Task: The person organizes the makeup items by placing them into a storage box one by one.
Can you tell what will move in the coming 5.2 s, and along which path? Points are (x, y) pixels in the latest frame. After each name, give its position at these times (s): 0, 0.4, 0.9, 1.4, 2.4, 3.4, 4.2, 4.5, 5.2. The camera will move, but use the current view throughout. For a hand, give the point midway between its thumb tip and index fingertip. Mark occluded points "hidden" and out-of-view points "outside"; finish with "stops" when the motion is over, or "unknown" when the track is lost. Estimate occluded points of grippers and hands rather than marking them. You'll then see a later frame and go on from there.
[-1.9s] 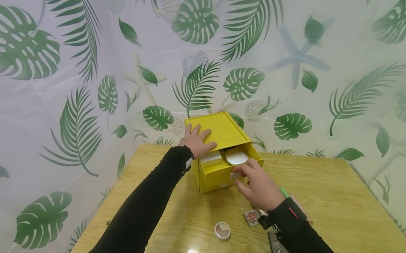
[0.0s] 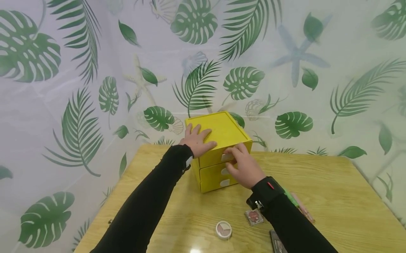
yellow middle drawer: (219, 171) (219, 171) (217, 171) (218, 174) (228, 180) (248, 175) stops
small round white makeup compact: (223, 230) (223, 230) (223, 230) (223, 230) (223, 230) (223, 230) (218, 231) (219, 231) (218, 201)
right hand: (230, 156) (235, 163) (230, 169) (230, 171) (237, 187) (234, 211) (223, 225) (222, 226) (221, 194)

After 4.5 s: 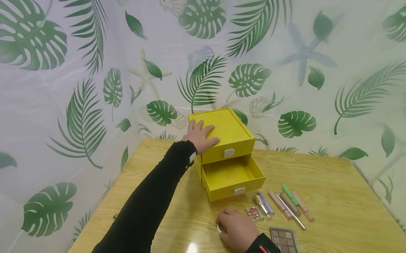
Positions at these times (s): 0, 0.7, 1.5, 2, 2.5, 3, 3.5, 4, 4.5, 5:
small round white makeup compact: (220, 227) (222, 197) (219, 184) (214, 180) (216, 181) (217, 183) (218, 185) stops
right hand: (224, 222) (225, 190) (220, 178) (216, 178) (218, 177) (218, 179) (218, 180) (217, 174) (246, 176) (253, 200)

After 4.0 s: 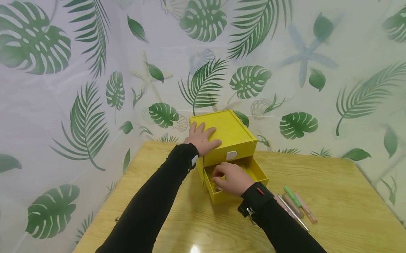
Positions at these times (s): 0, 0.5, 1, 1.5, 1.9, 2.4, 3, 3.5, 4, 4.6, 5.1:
small clear square blush case: (256, 215) (256, 215) (256, 215) (254, 216) (253, 217) (249, 216) (244, 221) (241, 220) (243, 198) (243, 182) (241, 178)
right hand: (219, 175) (247, 178) (255, 202) (254, 208) (254, 210) (253, 213) (252, 217) (242, 213) (244, 194) (244, 179) (242, 176)

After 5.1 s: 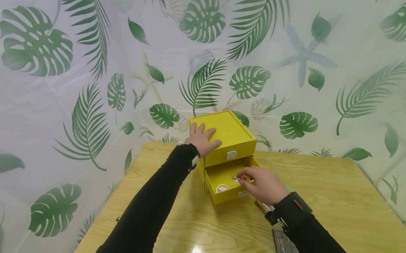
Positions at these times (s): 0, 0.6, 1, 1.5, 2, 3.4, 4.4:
small clear square blush case: (240, 178) (236, 179) (235, 180) stops
dark eyeshadow palette: (284, 242) (284, 242) (284, 242) (284, 242) (284, 242) (282, 241) (273, 239)
right hand: (242, 175) (240, 175) (238, 175) (239, 177) (244, 167) (278, 233) (268, 232)

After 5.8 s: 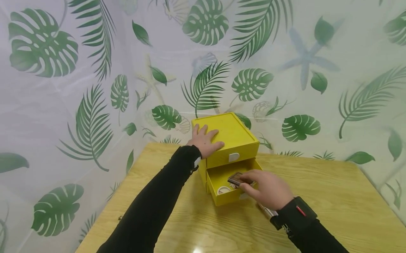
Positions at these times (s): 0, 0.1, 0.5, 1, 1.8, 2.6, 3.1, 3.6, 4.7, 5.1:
yellow middle drawer: (222, 180) (222, 180) (222, 180) (222, 180) (222, 180) (222, 180) (222, 180) (239, 181) (224, 172) (224, 171)
dark eyeshadow palette: (237, 180) (236, 179) (229, 177) (224, 176) (216, 174) (221, 174) (221, 174) (221, 174) hidden hidden
right hand: (242, 178) (241, 177) (236, 173) (229, 173) (229, 173) (244, 171) (252, 187) (243, 191) (232, 170) (233, 170)

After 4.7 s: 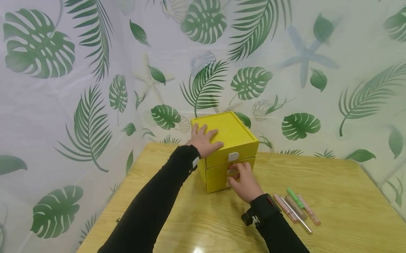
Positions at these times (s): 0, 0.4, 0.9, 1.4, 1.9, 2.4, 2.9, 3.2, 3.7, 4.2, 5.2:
yellow bottom drawer: (220, 186) (220, 186) (220, 186) (220, 186) (224, 184) (226, 188) (232, 193) (234, 195) (239, 199) stops
right hand: (232, 169) (233, 169) (235, 168) (239, 176) (233, 182) (236, 187) (240, 198) (243, 203) (248, 210) (273, 201) (266, 209)

